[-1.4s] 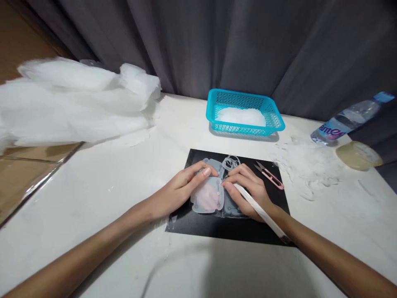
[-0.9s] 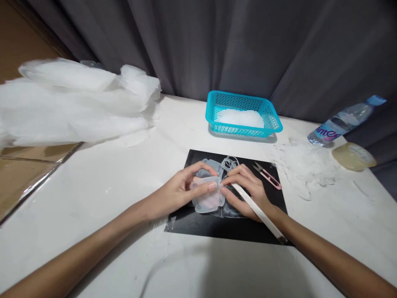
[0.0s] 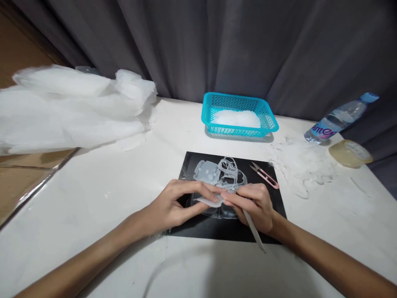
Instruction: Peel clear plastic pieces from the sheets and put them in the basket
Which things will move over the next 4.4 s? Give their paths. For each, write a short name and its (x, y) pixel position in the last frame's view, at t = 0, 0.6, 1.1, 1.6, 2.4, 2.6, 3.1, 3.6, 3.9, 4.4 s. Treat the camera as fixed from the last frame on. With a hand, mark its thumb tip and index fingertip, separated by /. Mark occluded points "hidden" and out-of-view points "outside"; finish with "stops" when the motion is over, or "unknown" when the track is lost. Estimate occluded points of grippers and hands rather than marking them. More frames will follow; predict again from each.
white flat craft tool: (252, 227) (248, 225) (248, 226) (248, 224) (249, 214) (250, 213) (261, 218) (257, 218) (252, 210) (256, 220)
clear rounded plastic piece: (210, 199) (212, 197) (212, 195) (208, 191) (209, 188) (208, 188) (208, 194) (211, 191) (209, 188) (208, 202)
left hand: (210, 204)/(218, 205) (208, 204)/(215, 208) (209, 203)/(216, 208) (201, 201)/(212, 202) (200, 190)/(205, 196) (199, 190)/(204, 196) (196, 196)/(184, 216) (204, 187)/(193, 191) (213, 187)/(213, 177) (215, 187)/(211, 194)
right hand: (229, 200)/(223, 199) (225, 201)/(221, 199) (222, 202)/(223, 198) (226, 197)/(222, 196) (229, 189)/(226, 175) (233, 186)/(225, 173) (230, 191)/(225, 191) (231, 186)/(227, 186) (224, 186)/(224, 174) (226, 190)/(222, 192)

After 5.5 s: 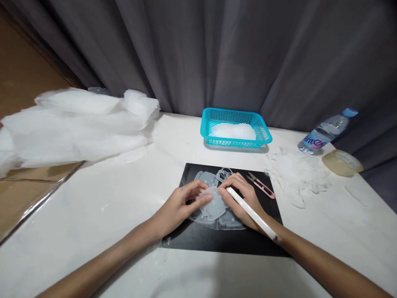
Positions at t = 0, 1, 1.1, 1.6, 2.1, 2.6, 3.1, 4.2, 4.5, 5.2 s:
white flat craft tool: (251, 214) (268, 131) (264, 142) (274, 220) (261, 222) (261, 223) (264, 239) (260, 243) (259, 245) (284, 190)
clear rounded plastic piece: (212, 204) (253, 113) (243, 129) hidden hidden hidden hidden hidden hidden hidden
clear rounded plastic piece: (230, 220) (230, 220) (230, 220) (230, 220) (230, 220) (230, 220) (230, 220) (230, 220) (230, 220) (222, 188)
left hand: (213, 197)/(212, 197) (213, 217)/(223, 198) (214, 216)/(220, 193) (215, 207)/(211, 177) (223, 225)/(227, 217) (222, 224)/(227, 215) (224, 224)/(226, 218) (228, 212)/(226, 228) (228, 211)/(227, 222) (212, 222)/(202, 227)
right hand: (222, 189)/(221, 195) (252, 112)/(251, 119) (244, 124)/(243, 130) (241, 211)/(239, 209) (234, 217)/(232, 213) (234, 216)/(232, 214) (238, 215)/(236, 221) (234, 213)/(225, 203) (232, 216)/(223, 208) (256, 174)/(253, 176)

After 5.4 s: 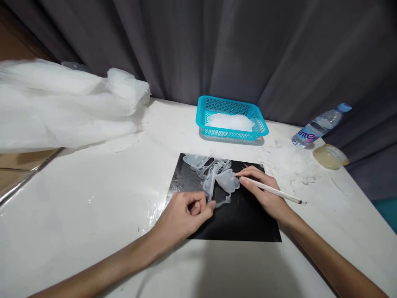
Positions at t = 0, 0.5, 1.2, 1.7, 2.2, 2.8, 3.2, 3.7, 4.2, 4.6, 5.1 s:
white flat craft tool: (272, 190) (288, 210) (259, 242) (263, 253) (268, 236) (272, 223) (247, 221) (220, 221) (228, 218) (229, 224) (240, 206)
clear rounded plastic piece: (228, 180) (220, 193) (214, 199) (215, 193) (195, 178) (199, 195) (186, 180) (186, 173) (188, 186) (189, 194) (191, 194)
clear die-cut plastic sheet with stringy edges: (210, 174) (218, 174) (214, 175) (214, 174) (215, 179) (215, 181) (207, 180) (207, 172) (207, 172) (209, 174) (212, 182)
left hand: (210, 204)/(195, 216) (218, 195)/(219, 194) (215, 206)/(210, 205) (211, 211)/(219, 212) (198, 169)/(190, 175) (208, 182)/(208, 181) (194, 164)/(192, 170) (201, 179)/(191, 164) (203, 190)/(196, 185) (204, 193)/(199, 187) (206, 195)/(203, 185)
right hand: (242, 178)/(236, 179) (250, 184)/(240, 182) (228, 207)/(226, 211) (233, 212)/(226, 214) (242, 196)/(241, 206) (247, 185)/(236, 181) (220, 193)/(221, 190) (206, 189)/(206, 189) (211, 189)/(211, 188) (211, 192)/(211, 192) (216, 185)/(211, 173)

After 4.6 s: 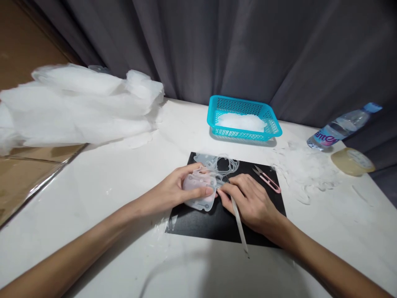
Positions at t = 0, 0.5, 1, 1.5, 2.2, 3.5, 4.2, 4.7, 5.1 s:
white flat craft tool: (239, 224) (251, 207) (261, 203) (258, 199) (258, 196) (265, 210) (269, 211) (264, 215) (259, 226)
clear rounded plastic piece: (200, 191) (202, 192) (205, 192) (207, 200) (203, 199) (201, 203) (210, 195) (203, 202) (198, 186)
clear die-cut plastic sheet with stringy edges: (220, 173) (223, 181) (221, 181) (221, 181) (219, 190) (222, 190) (225, 180) (223, 183) (219, 181)
left hand: (215, 191)/(210, 185) (216, 194)/(214, 183) (217, 182)/(217, 188) (221, 192)/(216, 194) (221, 195)/(212, 200) (214, 200)/(217, 199) (209, 190)/(209, 191) (218, 193)/(214, 200) (204, 170)/(201, 179)
right hand: (221, 191)/(221, 191) (227, 184)/(223, 172) (232, 178)/(230, 175) (223, 182)/(216, 184) (219, 193)/(222, 194) (224, 201)/(219, 193) (224, 204)/(223, 200) (223, 195)/(221, 196) (224, 190)/(225, 196)

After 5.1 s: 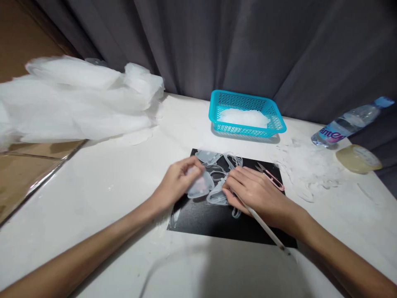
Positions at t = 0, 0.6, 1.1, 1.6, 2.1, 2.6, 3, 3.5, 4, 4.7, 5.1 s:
white flat craft tool: (263, 224) (285, 189) (284, 196) (274, 199) (274, 196) (281, 204) (287, 211) (291, 212) (292, 213) (284, 206) (278, 158)
clear rounded plastic piece: (200, 184) (210, 193) (213, 196) (220, 200) (220, 192) (221, 186) (222, 188) (227, 189) (225, 190) (224, 180) (245, 143)
clear die-cut plastic sheet with stringy edges: (221, 178) (236, 178) (239, 179) (235, 172) stops
left hand: (206, 167)/(203, 176) (215, 182)/(217, 187) (215, 180)/(217, 183) (211, 167)/(227, 174) (222, 197)/(223, 166) (210, 192)/(225, 169) (213, 192)/(229, 180) (215, 195)/(218, 193) (215, 185)/(212, 187) (211, 174)/(209, 180) (220, 199)/(230, 191)
right hand: (227, 188)/(228, 194) (255, 175)/(253, 178) (259, 184)/(258, 185) (232, 183)/(233, 186) (234, 182)/(234, 186) (240, 184)/(238, 186) (244, 186)/(239, 186) (248, 184)/(243, 186) (248, 183)/(244, 188) (240, 180)/(240, 185) (254, 139)/(252, 146)

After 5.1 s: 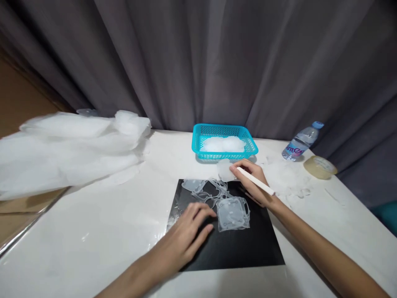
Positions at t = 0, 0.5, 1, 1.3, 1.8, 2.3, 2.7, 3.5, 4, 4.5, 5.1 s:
white flat craft tool: (255, 180) (246, 164) (259, 218) (253, 238) (242, 234) (245, 239) (239, 244) (244, 256) (245, 264) (243, 266) (240, 273)
clear rounded plastic piece: (226, 171) (225, 147) hidden hidden hidden hidden hidden hidden hidden hidden hidden
clear die-cut plastic sheet with stringy edges: (223, 201) (223, 201) (218, 214) (209, 210) (204, 211) (207, 210) stops
left hand: (210, 229)/(220, 219) (217, 238)/(221, 221) (215, 228)/(215, 224) (202, 222)/(203, 215) (199, 225)/(200, 215) (202, 229)/(210, 216) (202, 239)/(212, 218) (203, 239)/(212, 222) stops
right hand: (233, 167)/(233, 172) (227, 150)/(226, 151) (233, 209)/(231, 200) (226, 236)/(225, 234) (214, 244)/(215, 241) (216, 239)/(213, 238) (214, 244)/(212, 243) (215, 246)/(211, 246) (218, 243)/(214, 248) (214, 243)/(214, 250) (214, 245)/(211, 247)

